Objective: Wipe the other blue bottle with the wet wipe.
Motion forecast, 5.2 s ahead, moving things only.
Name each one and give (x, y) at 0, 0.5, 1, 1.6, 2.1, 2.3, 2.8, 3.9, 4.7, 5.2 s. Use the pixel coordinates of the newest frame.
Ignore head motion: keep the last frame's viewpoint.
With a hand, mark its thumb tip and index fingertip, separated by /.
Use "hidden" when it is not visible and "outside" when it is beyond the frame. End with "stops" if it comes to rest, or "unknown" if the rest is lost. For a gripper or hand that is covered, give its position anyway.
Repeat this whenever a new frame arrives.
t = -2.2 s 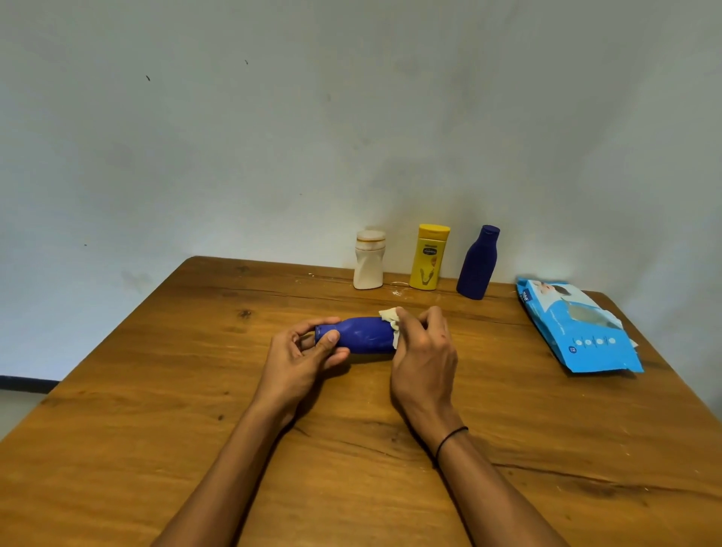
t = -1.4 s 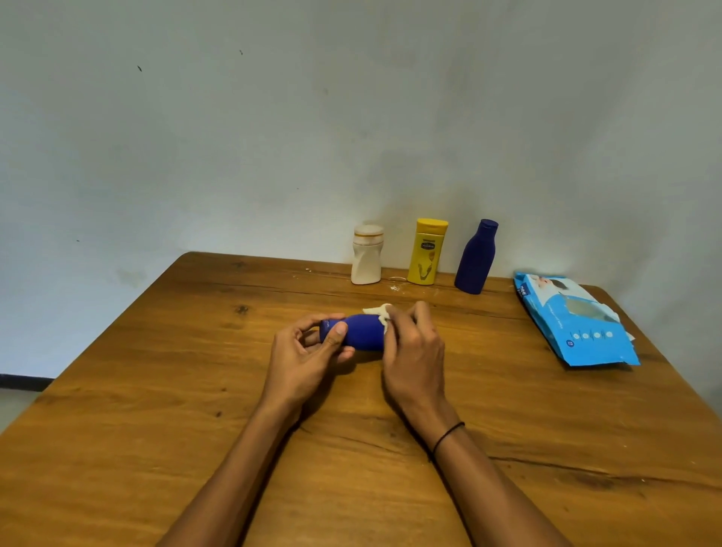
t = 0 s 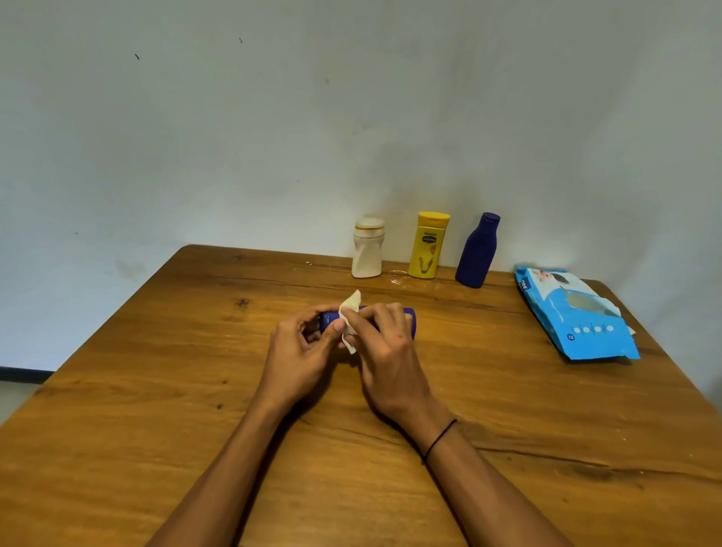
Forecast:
blue lotion bottle: (370, 323) (365, 328) (365, 325) (361, 324) (366, 319) (362, 321) (368, 321) (364, 325) (359, 327) (352, 330)
white wet wipe: (350, 316) (370, 319) (401, 312) (393, 313) (358, 318) (379, 306) (353, 318) (397, 310) (388, 310) (376, 309)
left hand: (342, 322)/(344, 304) (336, 320)/(338, 307) (334, 331)/(336, 308) (335, 322)/(340, 306) (337, 316)/(341, 315) (342, 328)/(340, 315) (336, 319)/(349, 313) (338, 329)/(345, 320) (334, 325)/(340, 304) (323, 316)/(338, 336)
right hand: (359, 342)/(351, 308) (374, 329)/(371, 311) (404, 325)/(404, 293) (392, 326)/(387, 299) (363, 342)/(351, 303) (388, 326)/(384, 293) (361, 335)/(348, 310) (397, 323)/(395, 306) (387, 320)/(383, 298) (381, 326)/(376, 300)

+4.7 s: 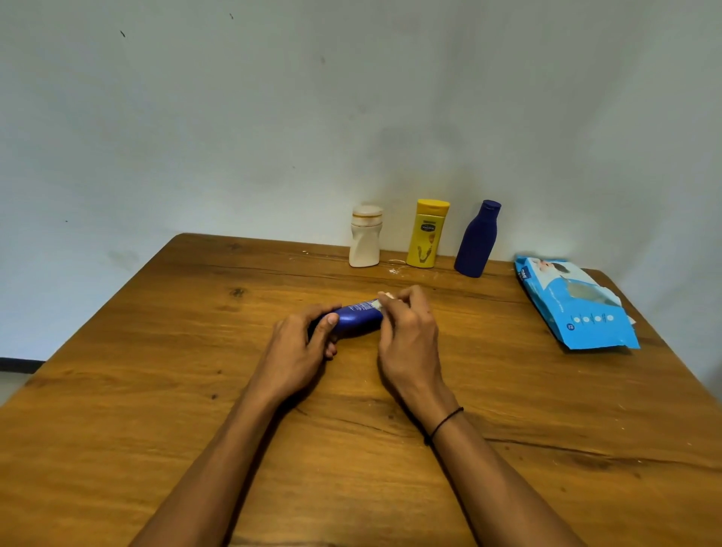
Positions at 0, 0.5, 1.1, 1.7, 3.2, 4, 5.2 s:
blue lotion bottle: (357, 317) (349, 319) (362, 314) (350, 315) (347, 348) (326, 316) (341, 324)
white wet wipe: (386, 299) (374, 298) (346, 314) (347, 307) (366, 314) (330, 336) (358, 294)
left hand: (331, 314)/(337, 293) (320, 306)/(334, 326) (326, 306)/(332, 338) (318, 301)/(331, 326) (347, 305)/(360, 285) (316, 286)/(345, 301) (338, 299)/(358, 299)
right hand: (385, 310)/(381, 287) (379, 316)/(374, 289) (357, 324)/(349, 297) (362, 327)/(353, 293) (368, 304)/(370, 304) (327, 336)/(335, 337) (369, 315)/(368, 281)

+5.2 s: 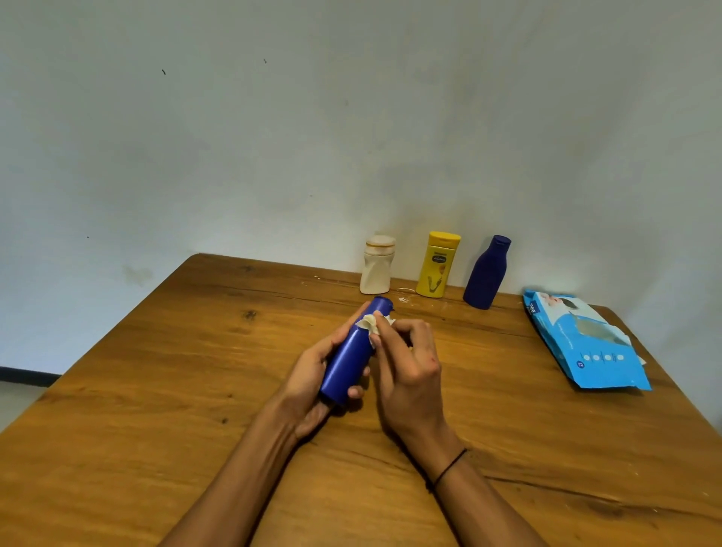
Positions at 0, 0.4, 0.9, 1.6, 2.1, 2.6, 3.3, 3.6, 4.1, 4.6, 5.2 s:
blue lotion bottle: (353, 353) (337, 338) (346, 350) (366, 363) (340, 337) (348, 352) (359, 360) (332, 347) (342, 348) (346, 347) (329, 335)
white wet wipe: (371, 324) (331, 360) (348, 343) (384, 322) (332, 368) (363, 341) (373, 327) (340, 352) (346, 345) (348, 347) (324, 374)
left hand: (352, 328)/(370, 328) (329, 316)/(360, 334) (337, 322)/(367, 317) (362, 328)/(383, 339) (321, 305)/(347, 328) (339, 320)/(361, 337) (347, 326)/(370, 340) (331, 310)/(355, 329) (347, 320)/(374, 330) (330, 317)/(351, 337) (307, 305)/(330, 307)
right hand: (381, 344)/(381, 312) (336, 374)/(328, 351) (356, 362)/(351, 330) (396, 337)/(395, 311) (341, 379)/(331, 357) (373, 355)/(365, 328) (387, 339)/(384, 315) (350, 366)/(343, 337) (353, 362)/(348, 331) (355, 361)/(347, 338) (336, 379)/(328, 366)

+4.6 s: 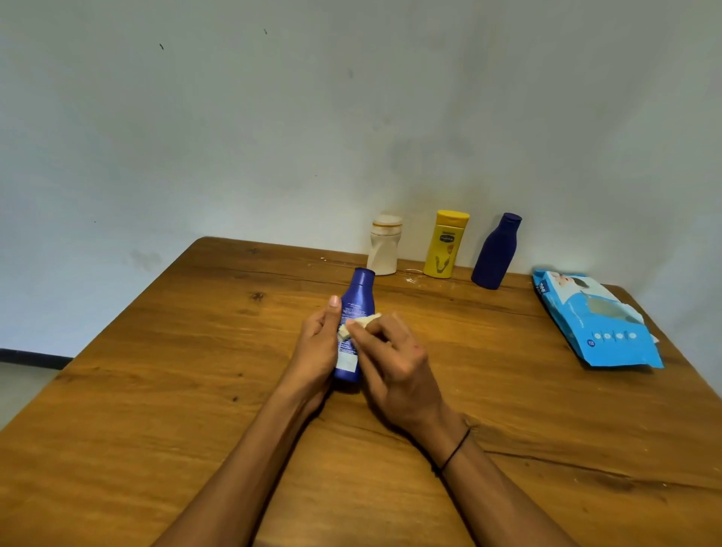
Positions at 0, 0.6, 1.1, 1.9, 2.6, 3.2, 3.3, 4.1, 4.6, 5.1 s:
blue lotion bottle: (354, 326) (337, 315) (380, 332) (340, 307) (360, 323) (347, 307) (360, 313) (380, 335) (347, 302) (375, 322)
white wet wipe: (357, 326) (332, 352) (386, 308) (345, 347) (371, 317) (342, 345) (346, 341) (400, 308) (347, 339) (378, 316)
left hand: (337, 297)/(359, 316) (314, 284)/(337, 287) (374, 305)/(398, 331) (321, 279)/(346, 301) (347, 295)/(371, 309) (349, 290)/(356, 284) (354, 292)/(375, 302) (380, 317)/(393, 316) (325, 287)/(339, 275) (364, 301)/(391, 320)
right hand: (363, 339)/(355, 317) (345, 357)/(337, 344) (404, 316)/(400, 303) (369, 361)/(352, 356) (381, 322)/(382, 326) (347, 353)/(345, 350) (353, 350)/(349, 343) (411, 306)/(408, 310) (353, 338)/(360, 345) (385, 319)/(385, 313)

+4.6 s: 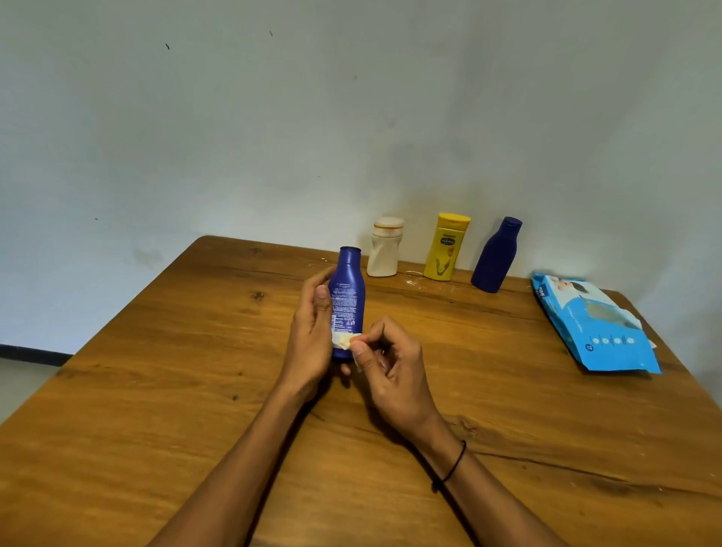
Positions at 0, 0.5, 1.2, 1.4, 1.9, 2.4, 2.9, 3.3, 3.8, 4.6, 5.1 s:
blue lotion bottle: (347, 303) (375, 324) (360, 316) (342, 303) (361, 302) (379, 319) (383, 331) (368, 317) (346, 298) (325, 300) (351, 310)
white wet wipe: (347, 339) (378, 317) (360, 326) (348, 336) (346, 342) (382, 317) (393, 301) (389, 315) (361, 341) (359, 333) (401, 319)
left hand: (326, 287)/(340, 276) (365, 303)/(391, 321) (342, 296)/(375, 321) (318, 289)/(345, 324) (347, 290)/(390, 320) (389, 321)/(397, 328) (390, 340)/(392, 301) (364, 309)/(374, 297) (362, 295)/(354, 297) (333, 290)/(343, 287) (365, 303)/(366, 296)
right hand: (354, 339)/(361, 346) (385, 321)/(385, 315) (373, 333)/(367, 324) (363, 347)/(361, 350) (358, 358)/(353, 337) (392, 327)/(390, 316) (406, 316)/(408, 292) (396, 316)/(392, 298) (361, 332)/(357, 306) (367, 329)/(365, 322) (412, 310)/(407, 309)

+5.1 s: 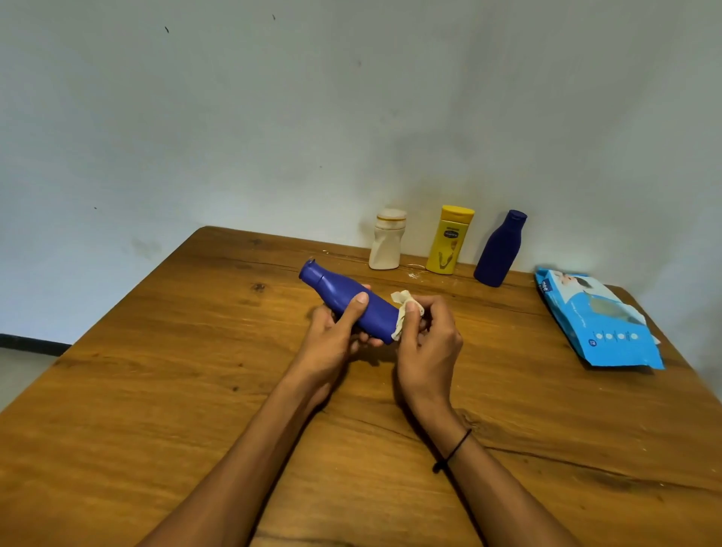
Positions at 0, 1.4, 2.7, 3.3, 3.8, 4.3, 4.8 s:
blue lotion bottle: (353, 302) (383, 321) (359, 326) stops
white wet wipe: (404, 311) (413, 294) (390, 284) (391, 271) (399, 274) stops
left hand: (367, 295)/(369, 288) (403, 329)/(397, 323) (379, 327)/(371, 300) stops
right hand: (415, 302)/(409, 301) (424, 295)/(425, 283) (414, 298)/(402, 279) (405, 286)/(395, 267) (408, 293)/(402, 278) (402, 297)/(398, 288) (404, 300)/(401, 286)

